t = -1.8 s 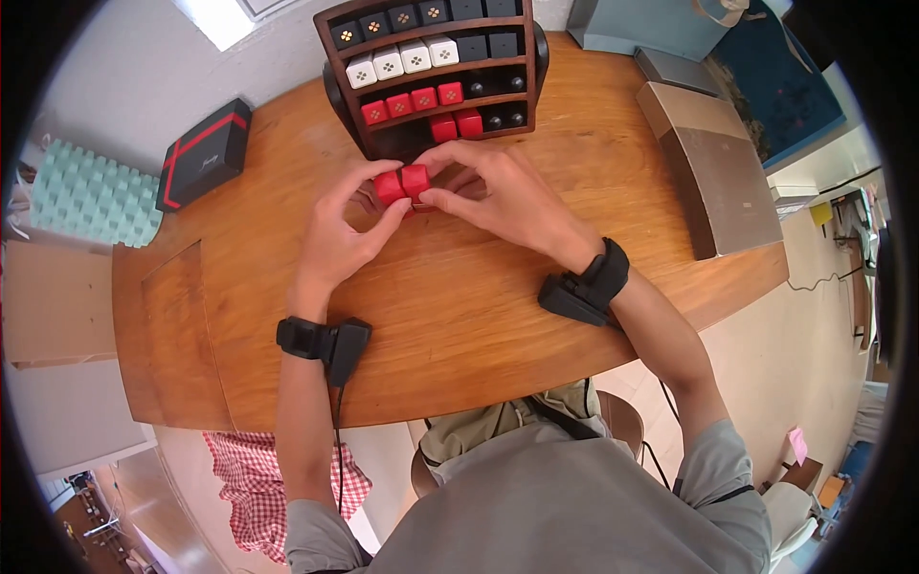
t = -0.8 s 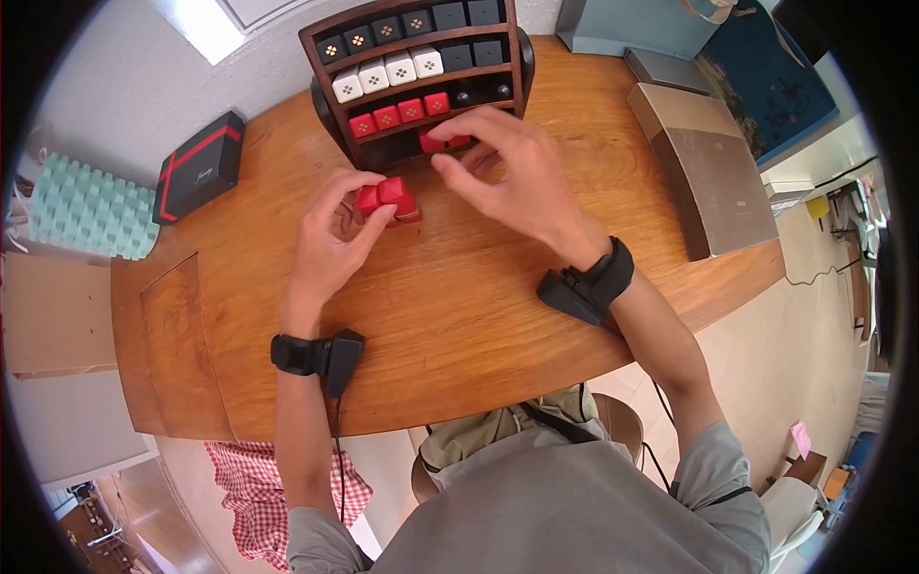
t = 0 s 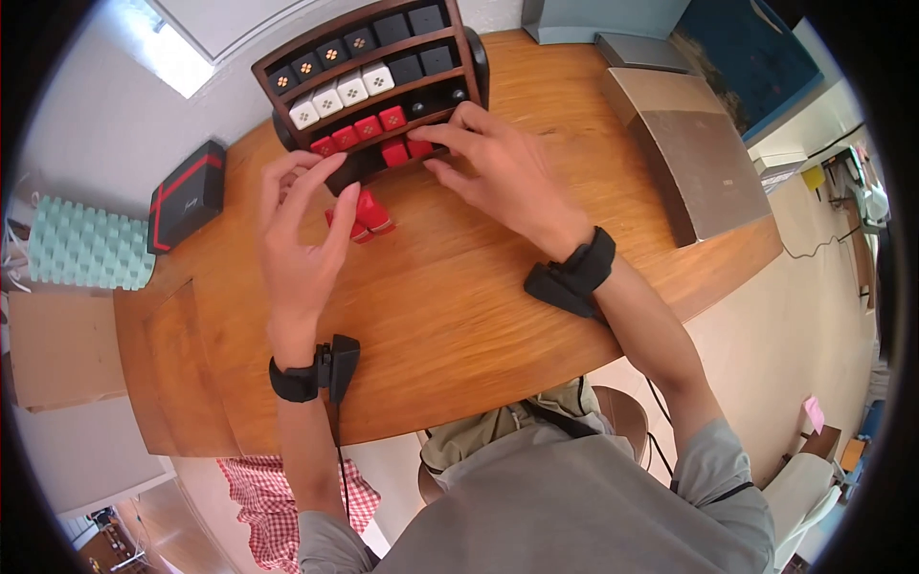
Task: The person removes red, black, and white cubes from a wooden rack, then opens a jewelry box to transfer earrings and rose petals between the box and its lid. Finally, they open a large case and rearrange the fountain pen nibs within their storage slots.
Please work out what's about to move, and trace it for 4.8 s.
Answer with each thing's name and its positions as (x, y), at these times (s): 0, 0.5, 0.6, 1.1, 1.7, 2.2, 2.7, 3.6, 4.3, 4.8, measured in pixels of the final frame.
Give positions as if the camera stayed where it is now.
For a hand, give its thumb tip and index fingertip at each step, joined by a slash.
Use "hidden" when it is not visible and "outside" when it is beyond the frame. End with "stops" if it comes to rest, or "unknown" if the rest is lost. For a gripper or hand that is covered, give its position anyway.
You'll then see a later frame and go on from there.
plain red lipstick: (353, 230) (353, 230) (353, 230) (353, 230) (353, 230) (353, 230) (353, 230) (353, 230) (314, 232) (312, 232)
plain red lipstick: (373, 212) (373, 212) (373, 212) (373, 212) (373, 212) (373, 212) (373, 212) (373, 212) (339, 220) (333, 225)
plain red lipstick: (395, 152) (397, 154) (397, 154) (397, 160) (400, 197) (398, 205) (393, 201) (384, 204) (366, 216) (366, 216)
plain red lipstick: (419, 145) (422, 146) (422, 146) (423, 149) (423, 148) (416, 151) (410, 156) (403, 194) (385, 202) (383, 206)
left hand: (352, 191)/(343, 156) (398, 168)/(393, 144) (403, 169)/(394, 146) (397, 173)/(390, 146) (401, 205)/(388, 182) (400, 212)/(387, 192) (391, 206)/(384, 186) (392, 221)/(376, 184) (356, 231)/(345, 200) (356, 235)/(341, 201)
right hand: (439, 164)/(423, 138) (439, 160)/(425, 136) (440, 160)/(425, 134) (439, 164)/(422, 137) (430, 161)/(421, 137) (426, 163)/(420, 145) (421, 171)/(413, 139) (416, 204)/(398, 171) (389, 226)/(379, 186) (385, 230)/(376, 181)

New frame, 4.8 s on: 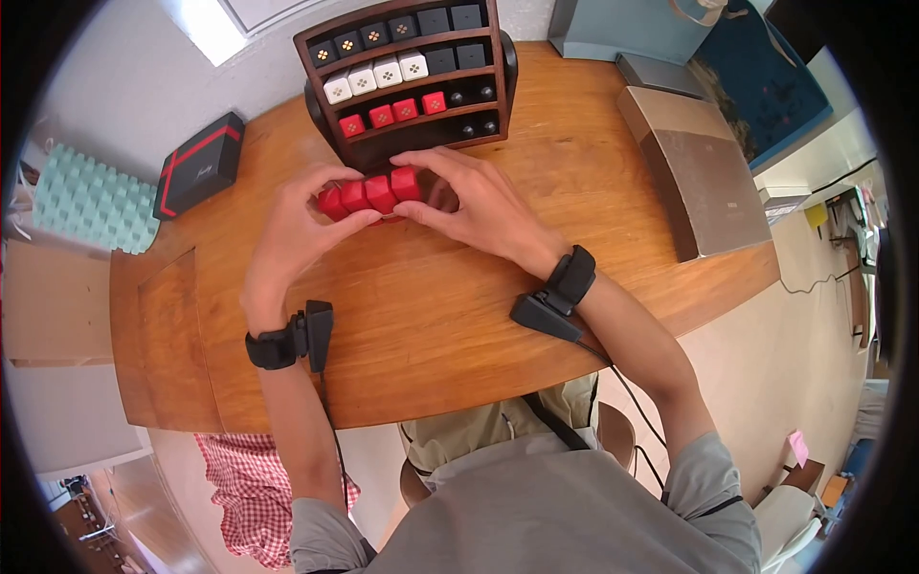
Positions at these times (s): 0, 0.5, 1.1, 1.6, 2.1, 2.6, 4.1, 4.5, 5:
plain red lipstick: (355, 197) (374, 200) stops
red lipstick with gold emblem: (405, 109) (405, 109) (399, 110) (401, 124) (434, 176) (421, 172) hidden hidden hidden
red lipstick with gold emblem: (434, 103) (434, 103) (431, 109) (463, 110) (457, 159) (444, 170) hidden hidden hidden
left hand: (372, 215)/(361, 180) (384, 141)/(388, 118) (399, 123)/(396, 97) (400, 137)/(394, 107) (433, 177)/(429, 153) (425, 185)/(420, 156) (471, 153)/(466, 121) (466, 146)/(465, 122) (467, 142)/(467, 127)
right hand: (403, 212)/(399, 163) (458, 126)/(452, 92) (449, 123)/(446, 96) (463, 132)/(471, 94) (459, 163)/(451, 139) (451, 185)/(438, 149) (498, 139)/(490, 125) stops

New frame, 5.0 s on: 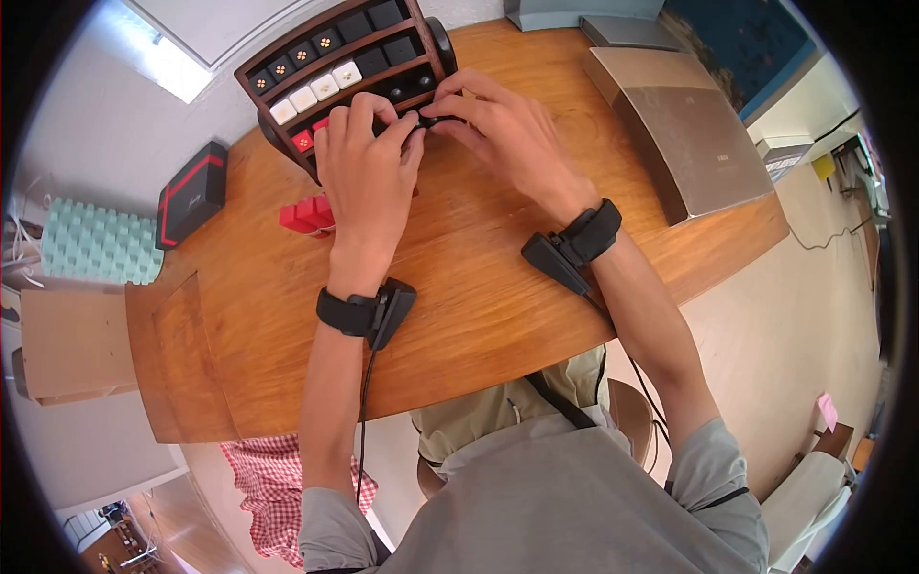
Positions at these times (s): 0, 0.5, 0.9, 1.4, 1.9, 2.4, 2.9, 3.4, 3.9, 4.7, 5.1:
round black lipstick: (415, 128) (405, 152) (414, 167) (417, 165) (416, 170) stops
round black lipstick: (429, 121) (422, 130) (434, 161) (435, 160) (434, 158) (435, 165) stops
round black lipstick: (396, 95) (396, 95) (396, 95) (396, 95) (396, 95) (396, 95) (396, 95) (399, 92) (447, 131) (460, 158) (458, 157)
round black lipstick: (425, 80) (425, 80) (425, 80) (425, 80) (425, 80) (425, 80) (425, 80) (427, 88) (462, 109) (472, 147) (474, 145)
left hand: (415, 136)/(411, 121) (391, 148)/(385, 134) (411, 165)/(400, 149) (415, 166)/(407, 150) (413, 168)/(408, 148) (415, 168)/(407, 144) (400, 106)/(394, 84) (395, 101)/(392, 89) (440, 126)/(433, 111) (454, 147)/(446, 110) (453, 149)/(450, 116)
right hand: (446, 125)/(437, 110) (422, 126)/(415, 101) (426, 147)/(417, 130) (445, 169)/(426, 142) (443, 167)/(424, 137) (434, 155)/(427, 126) (441, 106)/(429, 81) (436, 99)/(428, 80) (453, 88)/(451, 73) (469, 137)/(458, 122) (474, 132)/(462, 117)

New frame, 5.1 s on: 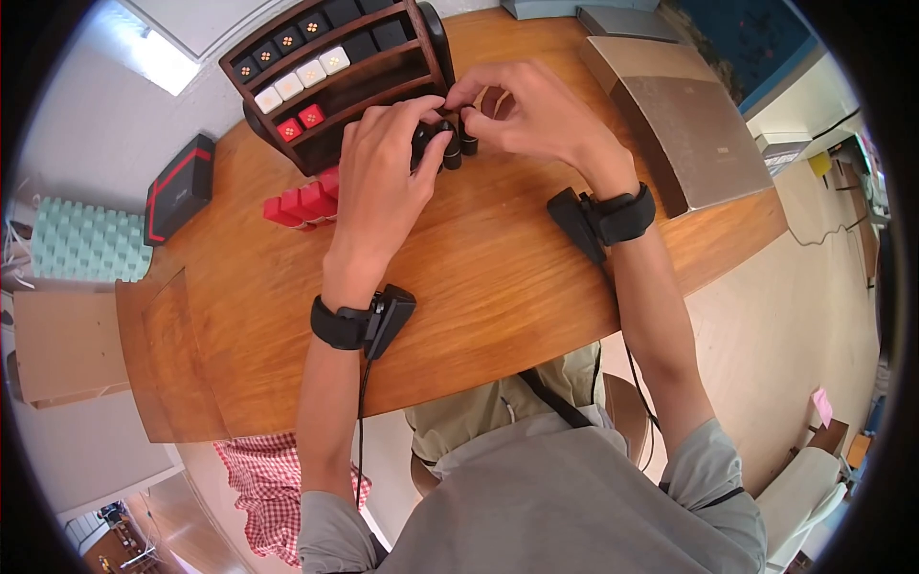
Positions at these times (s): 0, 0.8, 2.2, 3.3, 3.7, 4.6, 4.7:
red lipstick with gold emblem: (290, 129) (290, 129) (271, 128) (494, 103) (480, 107) (479, 115) (479, 115)
red lipstick with gold emblem: (312, 116) (312, 116) (319, 114) (516, 100) (507, 107) (496, 108) (496, 108)
left hand: (445, 136)/(441, 102) (295, 135)/(281, 118) (286, 137)/(269, 116) (501, 106)/(486, 90) (486, 106)/(477, 83) (388, 72)/(384, 48) (373, 74)/(365, 41)
right hand: (466, 119)/(454, 104) (426, 105)/(437, 83) (340, 120)/(308, 104) (525, 86)/(511, 66) (508, 107)/(492, 80) (494, 109)/(493, 74) (489, 99)/(488, 62)

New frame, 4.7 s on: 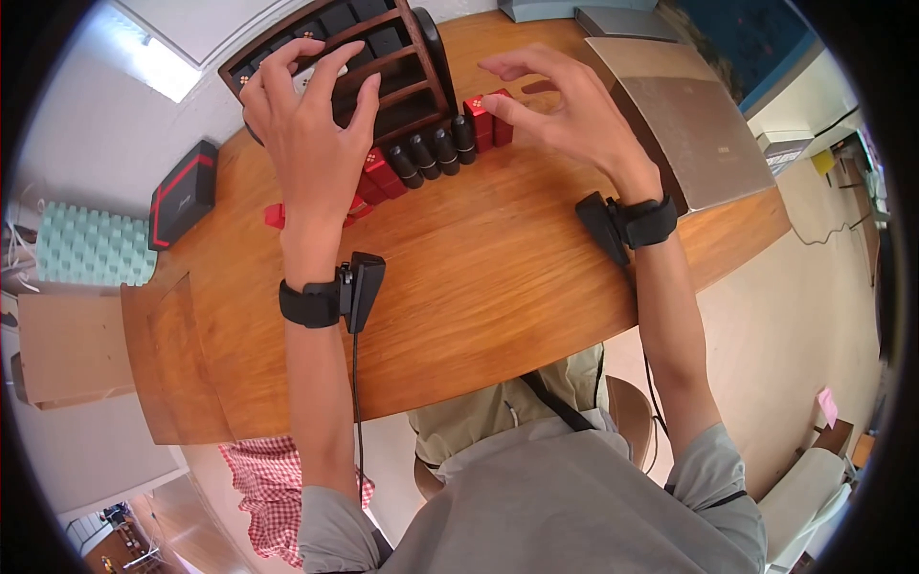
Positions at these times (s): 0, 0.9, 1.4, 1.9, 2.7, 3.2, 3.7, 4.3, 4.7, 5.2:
plain black square lipstick: hidden (357, 50) (480, 109) (501, 157) (479, 169) (479, 169) (479, 169) hidden hidden hidden
plain black square lipstick: (385, 40) (395, 39) (541, 94) (523, 142) (500, 157) stops
white lipstick with emblem: (307, 80) (307, 80) (307, 80) (307, 80) (307, 80) (307, 81) (333, 86) (434, 187) stops
white lipstick with emblem: (331, 67) (331, 67) (331, 67) (331, 67) (331, 67) (329, 69) (420, 76) (459, 176) stops
left hand: (372, 82)/(363, 49) (361, 64)/(349, 37) (484, 98)/(488, 67) (500, 156)/(493, 124) (310, 81)/(302, 61) (318, 92)/(308, 65) (315, 87)/(314, 41) (442, 172)/(440, 132) (448, 173)/(442, 134) (421, 166)/(413, 124)
right hand: (487, 105)/(486, 67) (406, 54)/(388, 24) (564, 95)/(562, 51) (524, 156)/(512, 121) (477, 123)/(464, 80) (347, 76)/(334, 53) (450, 92)/(451, 46) (481, 178)/(467, 149) (484, 174)/(471, 143) (477, 176)/(465, 143)

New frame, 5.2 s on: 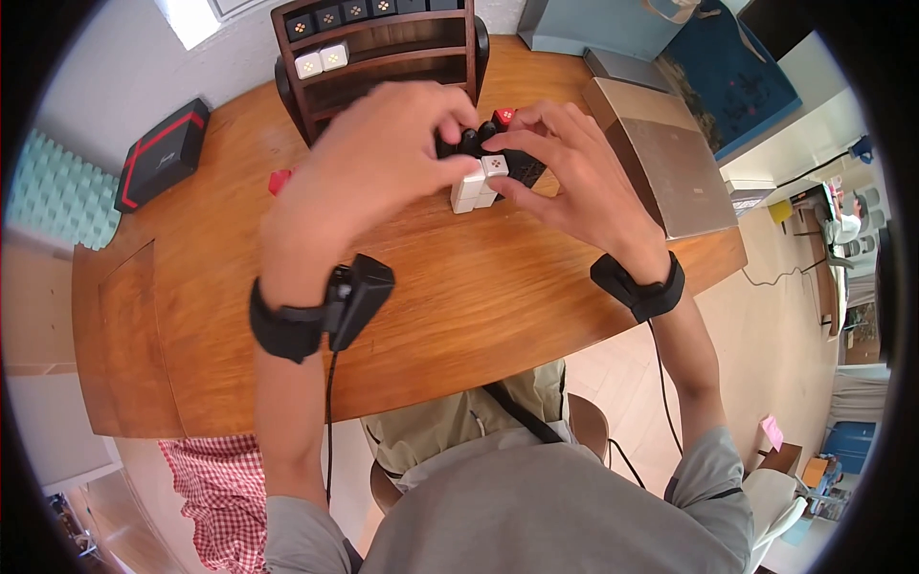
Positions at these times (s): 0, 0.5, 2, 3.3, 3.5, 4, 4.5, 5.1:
white lipstick with emblem: (309, 65) (311, 65) (406, 180) (423, 197) stops
white lipstick with emblem: (333, 56) (333, 56) (435, 178) (444, 190) (444, 190) (444, 190) (444, 190) hidden
black lipstick with gold emblem: (300, 26) (300, 26) (300, 26) (300, 26) (300, 26) (295, 32) (269, 61) (350, 207)
black lipstick with gold emblem: (327, 17) (327, 17) (327, 17) (327, 17) (327, 17) (326, 21) (367, 97) (389, 207)
left hand: (464, 157)/(461, 117) (323, 80)/(321, 45) (405, 167)/(392, 151) (347, 57)/(323, 38) (314, 41)/(309, 2) (300, 45)/(293, 12) (275, 80)/(245, 53) (346, 212)/(349, 176)
right hand: (504, 179)/(500, 147) (371, 84)/(363, 48) (444, 175)/(441, 147) (434, 163)/(427, 129) (374, 79)/(373, 46) (343, 23)/outside (383, 117)/(375, 76) (402, 211)/(394, 182)

